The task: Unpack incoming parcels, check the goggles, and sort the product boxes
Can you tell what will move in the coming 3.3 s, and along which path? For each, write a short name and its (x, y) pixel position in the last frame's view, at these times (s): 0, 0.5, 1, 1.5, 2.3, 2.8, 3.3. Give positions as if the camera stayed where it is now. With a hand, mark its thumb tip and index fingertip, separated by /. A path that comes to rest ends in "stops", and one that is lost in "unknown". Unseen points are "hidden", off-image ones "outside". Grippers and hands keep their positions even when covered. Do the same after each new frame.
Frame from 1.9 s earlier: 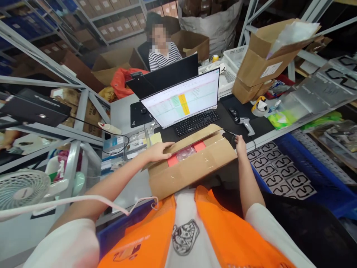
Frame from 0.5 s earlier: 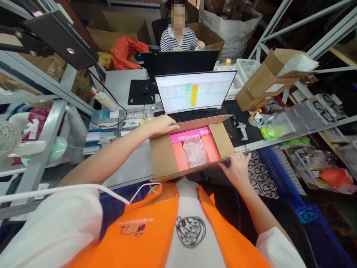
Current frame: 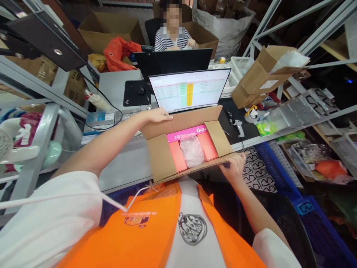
brown cardboard shipping box: (190, 149) (191, 153) (191, 154) (191, 151) (183, 157) (191, 153) (193, 150)
right hand: (220, 161)/(225, 160) (224, 169)/(228, 171) (215, 179)/(223, 177) (213, 177)/(215, 172) (216, 144)/(220, 142) (243, 137)/(240, 140) (234, 127)/(238, 122)

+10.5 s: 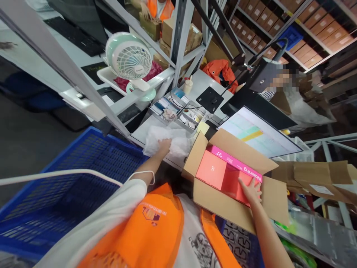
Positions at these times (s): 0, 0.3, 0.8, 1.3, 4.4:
clear bubble wrap sheet: (167, 141) (165, 142) (163, 138) (163, 138) (186, 146)
coral goggles product box: (245, 188) (244, 189) (242, 186) (244, 187) (235, 175)
left hand: (168, 150)/(171, 142) (163, 151)/(167, 138) (171, 150)/(168, 140) (178, 152)/(175, 141) (212, 153)/(209, 149)
right hand: (239, 176)/(255, 179) (243, 177)/(256, 180) (237, 172)/(258, 177) (236, 175)/(257, 176) (210, 198)/(217, 171)

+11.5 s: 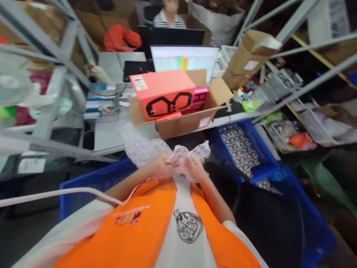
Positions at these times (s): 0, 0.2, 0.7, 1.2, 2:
clear bubble wrap sheet: (165, 153) (179, 155) (190, 164) (194, 155) (227, 175)
left hand: (180, 165)/(172, 169) (194, 168)/(183, 171) (206, 181)/(195, 182) (209, 172)/(199, 172) (233, 191)/(227, 187)
right hand: (186, 156)/(186, 164) (202, 162)/(200, 172) (210, 175)/(205, 180) (215, 167)/(209, 172) (245, 191)/(260, 202)

